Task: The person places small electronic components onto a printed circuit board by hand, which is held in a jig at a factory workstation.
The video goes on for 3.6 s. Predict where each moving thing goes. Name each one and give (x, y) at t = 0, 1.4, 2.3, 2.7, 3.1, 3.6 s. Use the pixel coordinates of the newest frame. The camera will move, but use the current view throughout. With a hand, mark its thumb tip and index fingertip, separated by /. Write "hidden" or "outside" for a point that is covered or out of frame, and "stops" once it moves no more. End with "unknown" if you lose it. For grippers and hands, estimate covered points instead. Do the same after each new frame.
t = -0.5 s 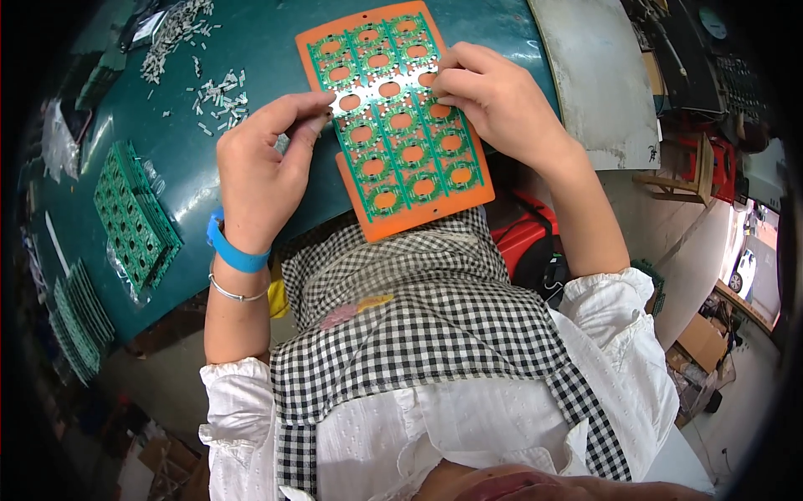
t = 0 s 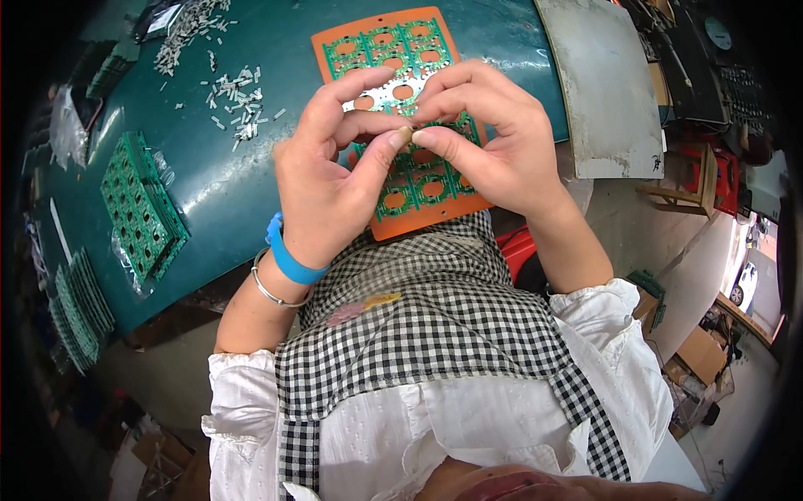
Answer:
small white electronic component: (413, 130) (460, 129) hidden hidden hidden hidden
small white electronic component: hidden hidden (386, 128) (425, 142) (478, 151) (473, 154)
left hand: (396, 132)/(385, 77) (280, 104)/(273, 92) (376, 129)/(368, 90) (416, 147)/(403, 90) (336, 120)/(332, 87) (327, 128)/(323, 111)
right hand: (424, 133)/(429, 117) (468, 128)/(475, 119) (482, 120)/(483, 107) (435, 144)/(442, 130) (488, 153)/(495, 148) (483, 156)/(491, 151)

